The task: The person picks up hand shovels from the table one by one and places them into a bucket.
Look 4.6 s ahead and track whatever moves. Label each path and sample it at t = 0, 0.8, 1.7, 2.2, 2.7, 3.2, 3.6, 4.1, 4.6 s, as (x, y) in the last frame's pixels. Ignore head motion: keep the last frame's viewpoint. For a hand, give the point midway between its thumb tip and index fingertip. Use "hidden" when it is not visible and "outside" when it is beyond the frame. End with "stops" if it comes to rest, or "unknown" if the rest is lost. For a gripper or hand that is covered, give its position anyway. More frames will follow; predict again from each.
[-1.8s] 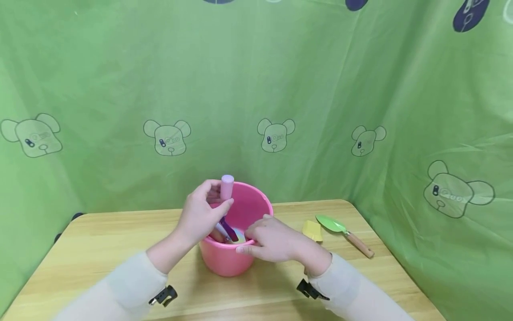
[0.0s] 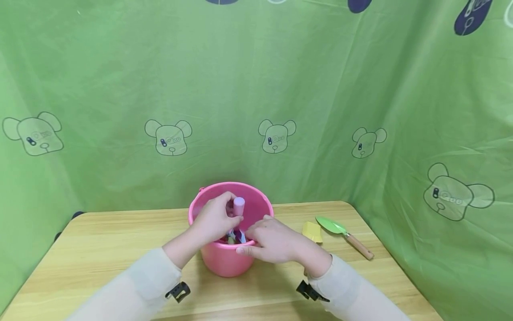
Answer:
purple shovel with pink handle: (238, 217) (238, 221) (236, 237) (238, 238) (235, 238) (235, 239) (235, 238) (237, 239) (228, 239)
left hand: (253, 211) (253, 216) (246, 232) (244, 235) (240, 237) (239, 235) (239, 237) (247, 230) (244, 221)

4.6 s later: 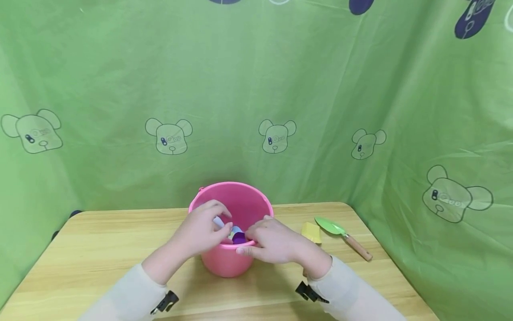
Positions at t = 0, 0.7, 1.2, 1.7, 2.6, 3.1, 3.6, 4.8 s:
left hand: (244, 221) (227, 222) (225, 231) (224, 237) (225, 241) stops

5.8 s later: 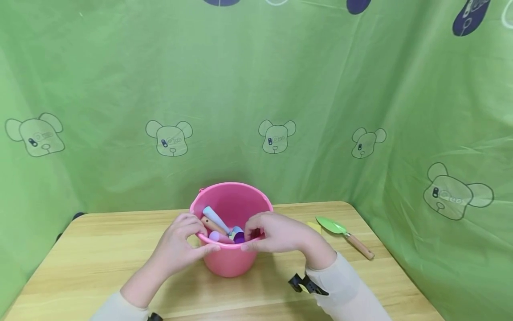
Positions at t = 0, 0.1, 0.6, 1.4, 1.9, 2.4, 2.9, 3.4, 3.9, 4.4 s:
yellow shovel with wooden handle: (315, 227) (315, 227) (315, 227) (315, 227) (315, 227) (315, 227) (315, 227) (315, 227) (315, 227) (305, 244)
right hand: (258, 245) (259, 244) (269, 240) (288, 239) (298, 243) (306, 248) (311, 253) (316, 260) (317, 264) (320, 270)

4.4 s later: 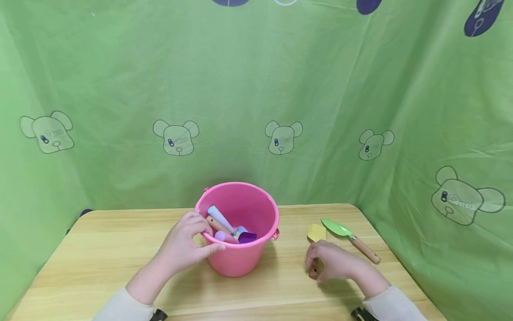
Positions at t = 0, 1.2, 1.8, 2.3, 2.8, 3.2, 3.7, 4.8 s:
yellow shovel with wooden handle: (316, 249) (316, 247) (315, 246) (314, 246) (312, 245) (311, 246) (306, 255) (303, 246)
right hand: (326, 272) (323, 270) (324, 267) (319, 268) (316, 264) (317, 261) (313, 258) (309, 248)

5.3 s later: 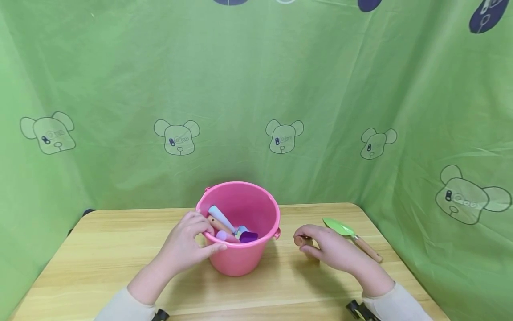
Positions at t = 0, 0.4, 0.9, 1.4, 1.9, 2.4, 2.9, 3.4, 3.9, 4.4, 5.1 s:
yellow shovel with wooden handle: (305, 244) (305, 246) (304, 246) (302, 244) (302, 244) (304, 238) (306, 229) (309, 217) (312, 207) (312, 197) (304, 190)
right hand: (311, 245) (311, 242) (311, 240) (309, 238) (311, 234) (315, 226) (316, 217) (321, 207) (326, 197) (329, 186) (324, 179)

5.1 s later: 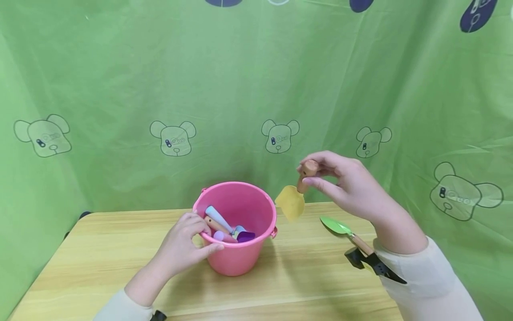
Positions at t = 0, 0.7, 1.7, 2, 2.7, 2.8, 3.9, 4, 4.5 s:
yellow shovel with wooden handle: (299, 189) (283, 188) (264, 197) (261, 202) (254, 209) (253, 210) (249, 216) stops
right hand: (318, 178) (304, 179) (279, 189) (275, 195) (267, 203) (266, 205) (260, 210) stops

